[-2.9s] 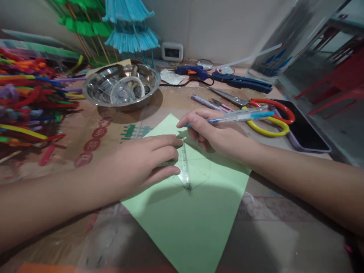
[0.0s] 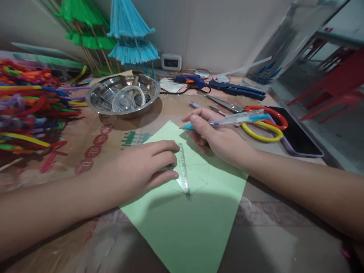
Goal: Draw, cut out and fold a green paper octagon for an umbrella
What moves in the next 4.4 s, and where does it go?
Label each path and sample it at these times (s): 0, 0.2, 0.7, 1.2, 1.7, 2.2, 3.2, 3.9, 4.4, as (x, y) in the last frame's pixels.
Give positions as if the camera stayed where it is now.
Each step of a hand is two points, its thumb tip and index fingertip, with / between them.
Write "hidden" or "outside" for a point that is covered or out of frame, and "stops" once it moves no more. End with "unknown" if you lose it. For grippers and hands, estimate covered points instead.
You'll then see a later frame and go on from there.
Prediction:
green paper sheet: (185, 197) (185, 197) (185, 197) (185, 197) (185, 197) (185, 197) (185, 197) (184, 190) (180, 196)
clear triangle ruler: (180, 171) (180, 171) (180, 171) (180, 171) (181, 171) (180, 171) (176, 173) (173, 169) (174, 168)
blue and clear pen: (226, 122) (225, 122) (222, 122) (221, 123) (220, 125) (219, 125) (234, 122) (199, 131) (219, 138)
left hand: (180, 172)/(173, 167) (179, 172)/(173, 167) (179, 172)/(171, 168) (179, 172)/(173, 167) (179, 172)/(173, 167) (179, 172)/(173, 167) (175, 180)/(165, 173) (174, 177)/(164, 170) (178, 183)/(169, 169)
right hand: (186, 112)/(184, 124) (187, 111)/(188, 123) (187, 126)/(198, 135) (187, 131)/(197, 138) (187, 131)/(197, 138) (186, 131)/(198, 138) (189, 114)/(190, 122) (184, 127)/(182, 120) (197, 131)/(201, 120)

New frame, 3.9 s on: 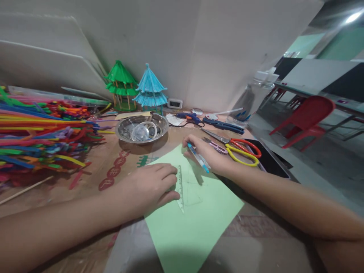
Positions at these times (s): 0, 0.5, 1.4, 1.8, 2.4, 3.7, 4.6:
green paper sheet: (188, 205) (185, 209) (181, 211) stops
clear triangle ruler: (177, 188) (179, 186) (184, 191) (182, 187) (185, 188) stops
blue and clear pen: (197, 157) (212, 162) (213, 159) (210, 161) (222, 162) stops
left hand: (179, 195)/(170, 188) (182, 200)/(174, 188) (182, 188)/(180, 179) (179, 188)/(178, 177) (176, 186)/(180, 181) (173, 186)/(177, 190) (173, 186)/(177, 191)
right hand: (186, 153)/(184, 147) (196, 157)/(199, 149) (196, 153)/(198, 147) (196, 156)/(197, 148) (191, 151)/(183, 159) (187, 153)/(182, 160) (186, 153)/(182, 160)

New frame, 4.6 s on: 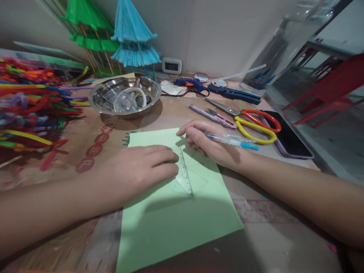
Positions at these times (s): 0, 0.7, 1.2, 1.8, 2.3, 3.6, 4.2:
blue and clear pen: (229, 140) (228, 140) (229, 140) (225, 135) (224, 133) stops
right hand: (181, 127)/(177, 137) (183, 128)/(178, 137) (184, 126)/(178, 136) (184, 128)/(192, 131) (184, 127)/(192, 134) (179, 134)/(195, 140) (180, 135)/(195, 140)

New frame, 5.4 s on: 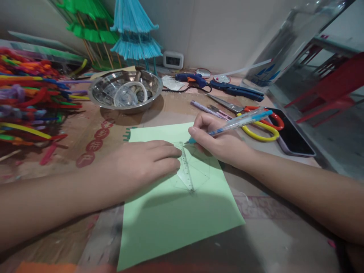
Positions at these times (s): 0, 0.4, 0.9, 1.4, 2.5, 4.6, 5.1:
clear triangle ruler: (183, 168) (183, 168) (183, 168) (183, 168) (182, 169) (144, 142) (144, 142)
blue and clear pen: (229, 127) (226, 128) (224, 129) (224, 130) (228, 130) (223, 129) (223, 135)
right hand: (186, 130)/(197, 136) (186, 132)/(198, 138) (181, 134)/(196, 138) (182, 135)/(196, 139) (186, 134)/(196, 139) (183, 131)/(193, 129) (187, 133)/(188, 129)

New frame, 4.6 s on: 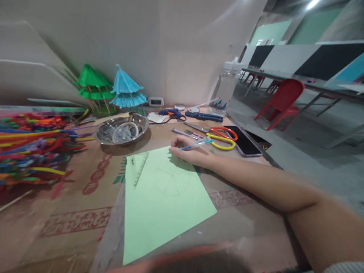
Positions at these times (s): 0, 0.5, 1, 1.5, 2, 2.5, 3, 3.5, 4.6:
blue and clear pen: (192, 146) (193, 151) (193, 151) (192, 141) (192, 141) (192, 141) (195, 140) stops
right hand: (165, 152)/(174, 150) (169, 153)/(170, 150) (170, 157)/(169, 152) (165, 155)/(177, 155) (165, 156)/(176, 156) (166, 156)/(175, 155) (174, 155)/(183, 155) stops

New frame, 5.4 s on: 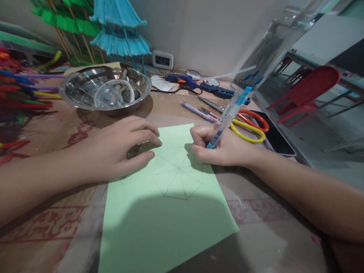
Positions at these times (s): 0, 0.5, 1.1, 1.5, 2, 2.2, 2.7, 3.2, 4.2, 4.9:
blue and clear pen: (227, 121) (228, 117) (226, 120) (225, 120) (227, 119) (218, 136) (213, 125) (208, 130) (209, 136) (205, 140)
right hand: (193, 152)/(210, 148) (189, 135)/(204, 137) (187, 139)/(200, 140) (187, 139)/(200, 141) (182, 135)/(194, 137) (178, 140)/(177, 135) (177, 141)/(186, 143) (177, 143)/(186, 143) (170, 153)/(176, 151) (169, 156)/(173, 154)

